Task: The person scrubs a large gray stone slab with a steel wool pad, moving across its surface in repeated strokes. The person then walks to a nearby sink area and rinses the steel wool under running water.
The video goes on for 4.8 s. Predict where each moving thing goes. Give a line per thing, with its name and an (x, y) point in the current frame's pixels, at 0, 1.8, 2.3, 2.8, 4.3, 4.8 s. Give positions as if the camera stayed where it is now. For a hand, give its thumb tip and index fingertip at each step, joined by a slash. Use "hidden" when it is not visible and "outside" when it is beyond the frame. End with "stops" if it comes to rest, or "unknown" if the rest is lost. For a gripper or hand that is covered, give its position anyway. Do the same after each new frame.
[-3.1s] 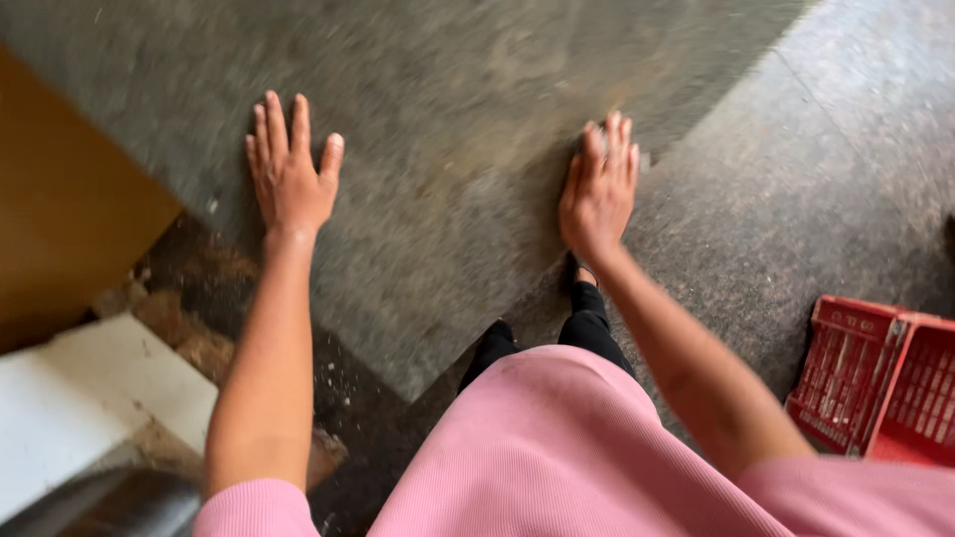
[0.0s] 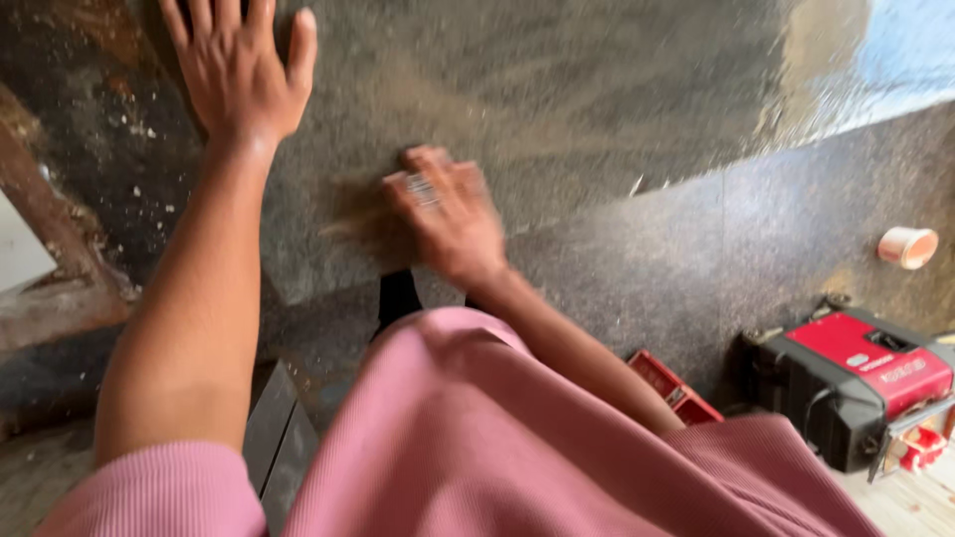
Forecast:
steel wool pad: (422, 189) hidden outside hidden hidden hidden
left hand: (296, 12)/outside outside outside outside unknown
right hand: (431, 213)/(401, 177) outside outside unknown

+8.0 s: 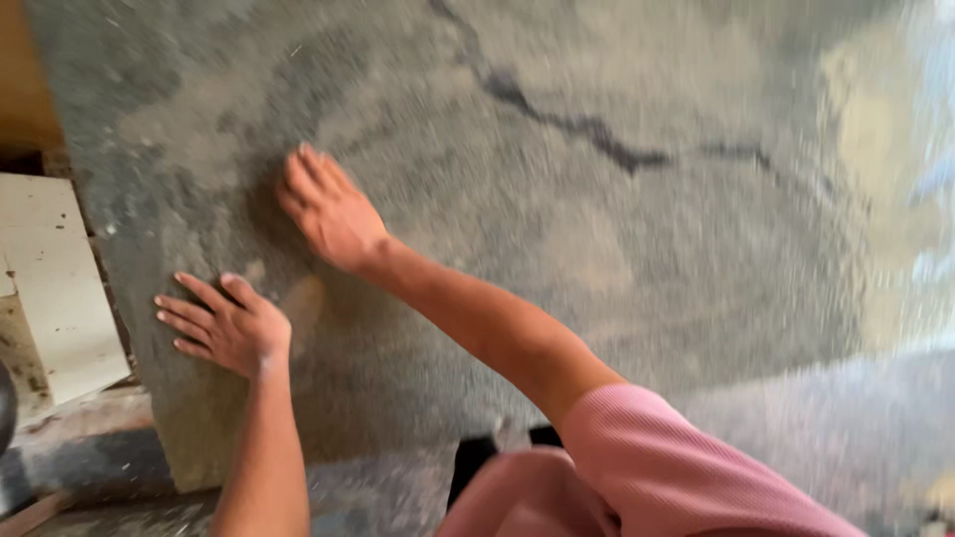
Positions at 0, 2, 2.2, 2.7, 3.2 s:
left hand: (222, 267)/(170, 267) (233, 255)/(185, 238) (232, 256)/(186, 239) (236, 254)/(188, 237) (238, 251)/(190, 235)
right hand: (311, 190)/(301, 155) outside outside outside unknown

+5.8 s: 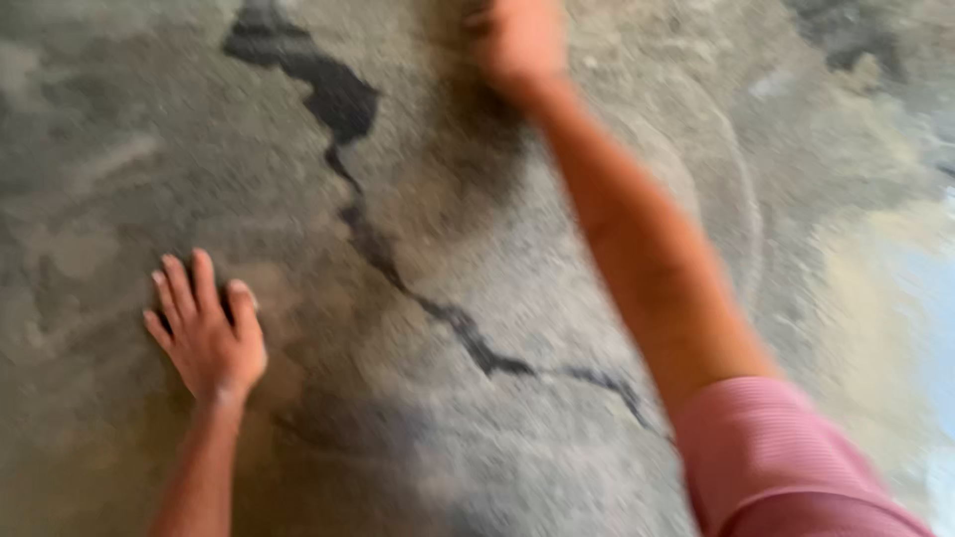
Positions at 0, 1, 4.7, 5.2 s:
steel wool pad: (482, 18) (340, 337) outside outside
left hand: (235, 280)/(199, 248) (254, 363)/(229, 317) outside outside
right hand: (467, 52)/(454, 32) (361, 364)/(334, 332) outside outside

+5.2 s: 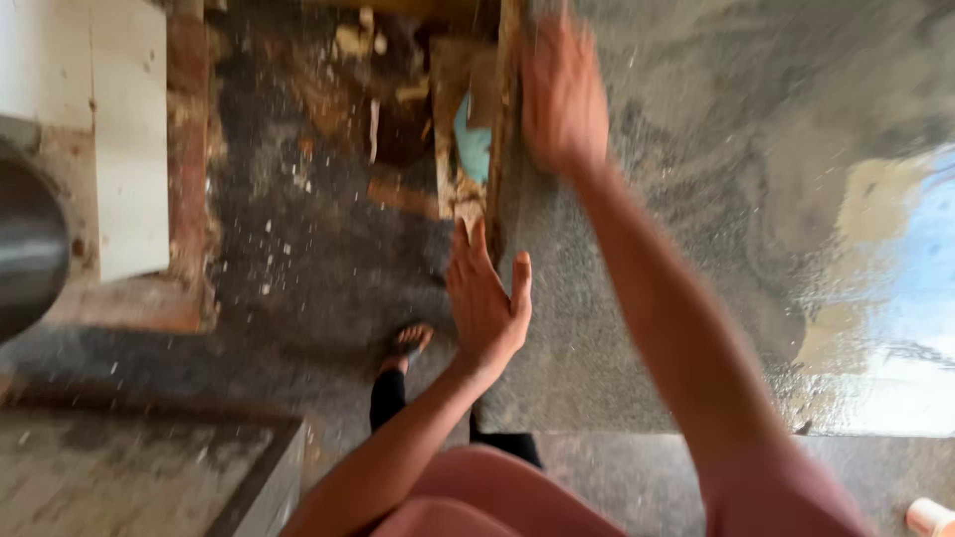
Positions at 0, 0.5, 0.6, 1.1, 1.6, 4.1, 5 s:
steel wool pad: (524, 237) (540, 50) outside (819, 312) (821, 340) hidden outside
left hand: (524, 255)/(478, 219) (512, 280)/(468, 247) (524, 268)/(481, 232) (533, 265)/(494, 223) (588, 252)/(541, 224) outside outside

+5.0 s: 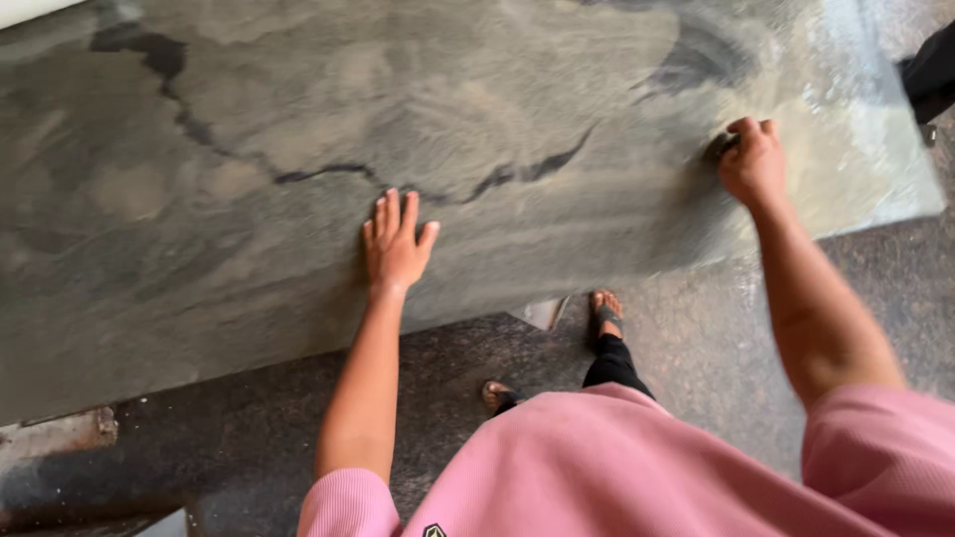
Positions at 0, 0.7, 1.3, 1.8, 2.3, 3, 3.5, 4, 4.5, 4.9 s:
steel wool pad: (725, 145) (610, 162) (352, 207) (246, 236) (344, 377) (439, 515) outside outside outside (486, 405)
left hand: (431, 221)/(407, 189) (261, 279)/(226, 237) (241, 257)/(216, 205) (243, 276)/(230, 228) (238, 276)/(227, 227) (226, 273)/(213, 224) (232, 258)/(208, 216) (400, 284)/(396, 232) (440, 286)/(430, 222) (442, 290)/(434, 221)
right hand: (737, 141)/(733, 122) (606, 164)/(611, 156) (353, 203)/(348, 183) (235, 216)/(241, 197) unknown

